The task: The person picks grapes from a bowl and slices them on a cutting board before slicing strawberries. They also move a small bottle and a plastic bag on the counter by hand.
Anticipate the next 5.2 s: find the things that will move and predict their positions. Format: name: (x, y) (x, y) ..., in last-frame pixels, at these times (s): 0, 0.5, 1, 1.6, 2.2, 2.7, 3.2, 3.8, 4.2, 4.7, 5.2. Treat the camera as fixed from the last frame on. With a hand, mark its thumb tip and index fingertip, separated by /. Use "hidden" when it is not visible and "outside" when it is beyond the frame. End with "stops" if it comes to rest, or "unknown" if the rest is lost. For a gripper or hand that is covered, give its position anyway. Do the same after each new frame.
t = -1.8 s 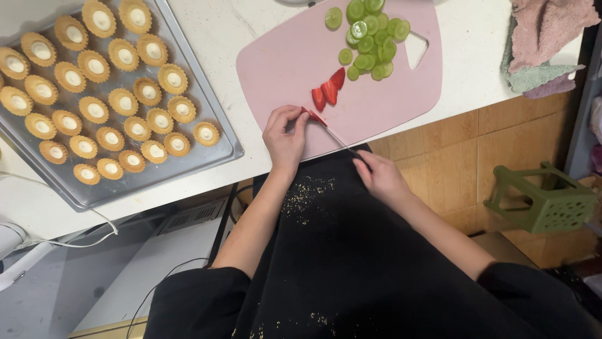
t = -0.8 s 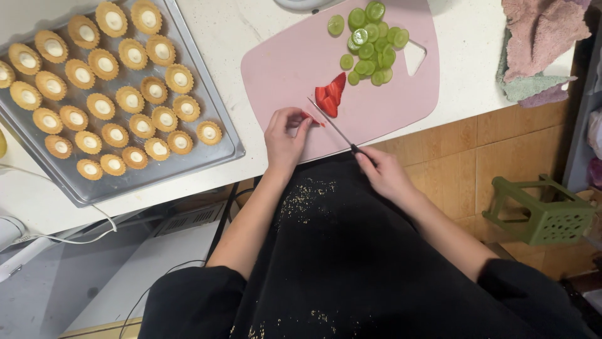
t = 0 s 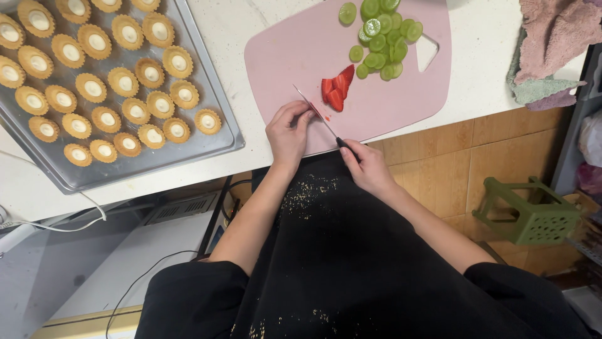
black-handled knife: (327, 126) (327, 122) (339, 117) (331, 125) (323, 118) (325, 125) (325, 125) (324, 123) (323, 122) (328, 125) (328, 127)
right hand: (343, 150)/(341, 144) (342, 148)/(341, 140) (352, 142)/(347, 139) (345, 148)/(338, 147) (338, 142)/(336, 139) (340, 149)/(338, 143) (341, 149)/(339, 142) (339, 147)/(338, 140) (339, 146)/(338, 138) (341, 146)/(341, 139) (342, 149)/(341, 141)

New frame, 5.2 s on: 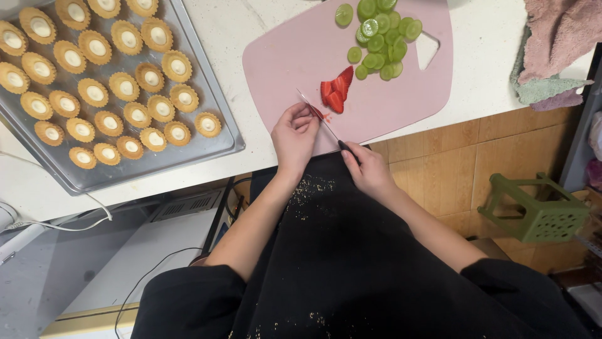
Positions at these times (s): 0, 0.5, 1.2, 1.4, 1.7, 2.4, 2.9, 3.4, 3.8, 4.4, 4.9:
black-handled knife: (330, 130) (334, 134) (360, 150) (374, 147) (394, 130) (410, 117) (405, 112) (419, 128) (422, 151) (438, 115) (461, 95)
cut strawberry piece: (315, 112) (316, 111) (321, 110) (325, 110) (325, 110) (329, 115) (416, 228) hidden hidden hidden hidden
pile of strawberry slices: (336, 90) (336, 90) (336, 90) (336, 90) (336, 90) (336, 90) (336, 90) (336, 90) (365, 77) (357, 85) (358, 88)
left hand: (316, 117)/(306, 104) (316, 117)/(306, 104) (318, 116)/(305, 102) (316, 114)/(305, 102) (324, 101)/(318, 89) (323, 126)/(319, 121) (392, 260)/(395, 256) unknown
right hand: (344, 153)/(343, 145) (345, 153)/(344, 144) (378, 172)/(378, 164) (389, 172)/(386, 165) (405, 159)/(398, 154) (418, 146)/(410, 140) (414, 141)/(407, 135) (422, 160)/(416, 152) (421, 180)/(417, 174) (441, 147)/(434, 140) (468, 129)/(458, 122)

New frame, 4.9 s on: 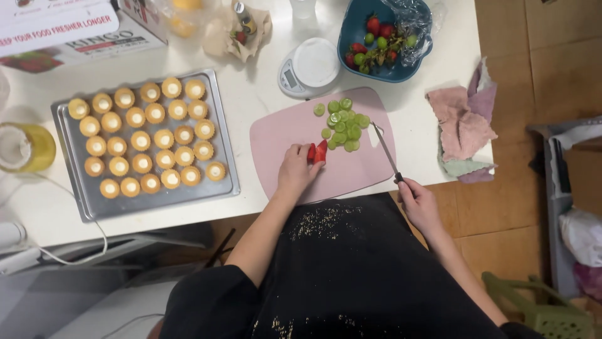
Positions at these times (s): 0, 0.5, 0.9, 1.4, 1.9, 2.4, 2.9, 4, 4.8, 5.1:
black-handled knife: (391, 162) (403, 171) (404, 174) (401, 176) (398, 175) (399, 177) (398, 178) (398, 174) (441, 174) (417, 162)
pile of strawberry slices: (318, 153) (317, 153) (316, 150) (314, 144) (315, 146) (298, 115) stops
small whole strawberry: (350, 59) (350, 59) (350, 59) (350, 59) (350, 59) (350, 59) (350, 59) (350, 59) (338, 65) (333, 68)
left hand: (321, 164)/(311, 147) (312, 153)/(311, 145) (302, 123)/(298, 114) (309, 146)/(304, 132) (318, 150)/(313, 141) (294, 117)/(296, 107) (293, 130)/(297, 108) (296, 119)/(290, 105) (350, 44)/(354, 38) (333, 73)/(328, 67)
right hand: (401, 186)/(395, 183) (413, 192)/(406, 190) (411, 196)/(405, 194) (405, 199)/(399, 196) (402, 197)/(397, 196) (402, 197)/(398, 195) (402, 197)/(396, 195) (402, 195)/(396, 193) (442, 196)/(433, 193) (424, 182)/(415, 181)

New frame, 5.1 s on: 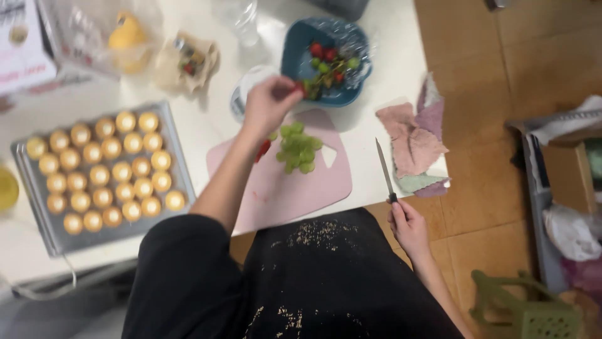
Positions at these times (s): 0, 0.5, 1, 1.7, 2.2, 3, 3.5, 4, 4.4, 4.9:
black-handled knife: (388, 184) (290, 184) (280, 187) (277, 185) (277, 184) (298, 195) (295, 185) (279, 182) (291, 169) (297, 174)
small whole strawberry: (298, 89) (260, 172) (256, 171) (256, 170) (256, 169) (254, 173) (259, 180) stops
leafy strawberry top: hidden (266, 167) (262, 167) (263, 166) (265, 166) (287, 173) (282, 162) (254, 156) (198, 54) (205, 50)
left hand: (297, 96)/(293, 89) (263, 175)/(257, 169) (257, 176)/(251, 170) (259, 175)/(254, 170) (258, 177)/(255, 171) (265, 175)/(260, 167) (256, 164)/(257, 163) (247, 149)/(252, 152) (200, 62)/(191, 47) (207, 57)/(199, 40)
right hand: (394, 205)/(386, 203) (302, 198)/(302, 203) (288, 203)/(290, 205) (284, 200)/(287, 200) (283, 198)/(287, 197) (305, 212)/(307, 209) (302, 203)/(304, 203) (292, 193)/(283, 202) (300, 184)/(290, 190) (306, 188)/(296, 193)

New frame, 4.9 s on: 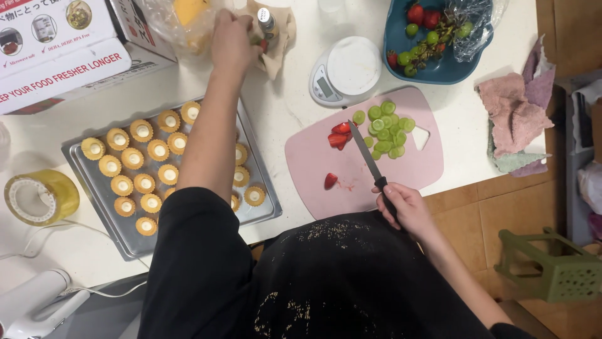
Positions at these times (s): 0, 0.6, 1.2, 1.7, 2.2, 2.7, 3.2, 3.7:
black-handled knife: (374, 171) (381, 176) (380, 179) (354, 187) (355, 195) (351, 199) (342, 205) (341, 206)
leafy strawberry top: (254, 39) (254, 24) hidden hidden hidden hidden hidden hidden
left hand: (258, 47)/(250, 28) (269, 70)/(249, 47) (275, 114)/(268, 92) (330, 182)/(321, 171) (315, 170)/(314, 166) (320, 184)/(313, 176) (322, 184)/(318, 179) (321, 184)/(318, 179)
right hand: (388, 187)/(374, 192) (394, 192)/(379, 197) (390, 197)/(379, 201) (366, 204)/(361, 206) (366, 213)/(368, 207) (363, 218)/(359, 217) (353, 222)/(350, 218) (350, 221)/(348, 216)

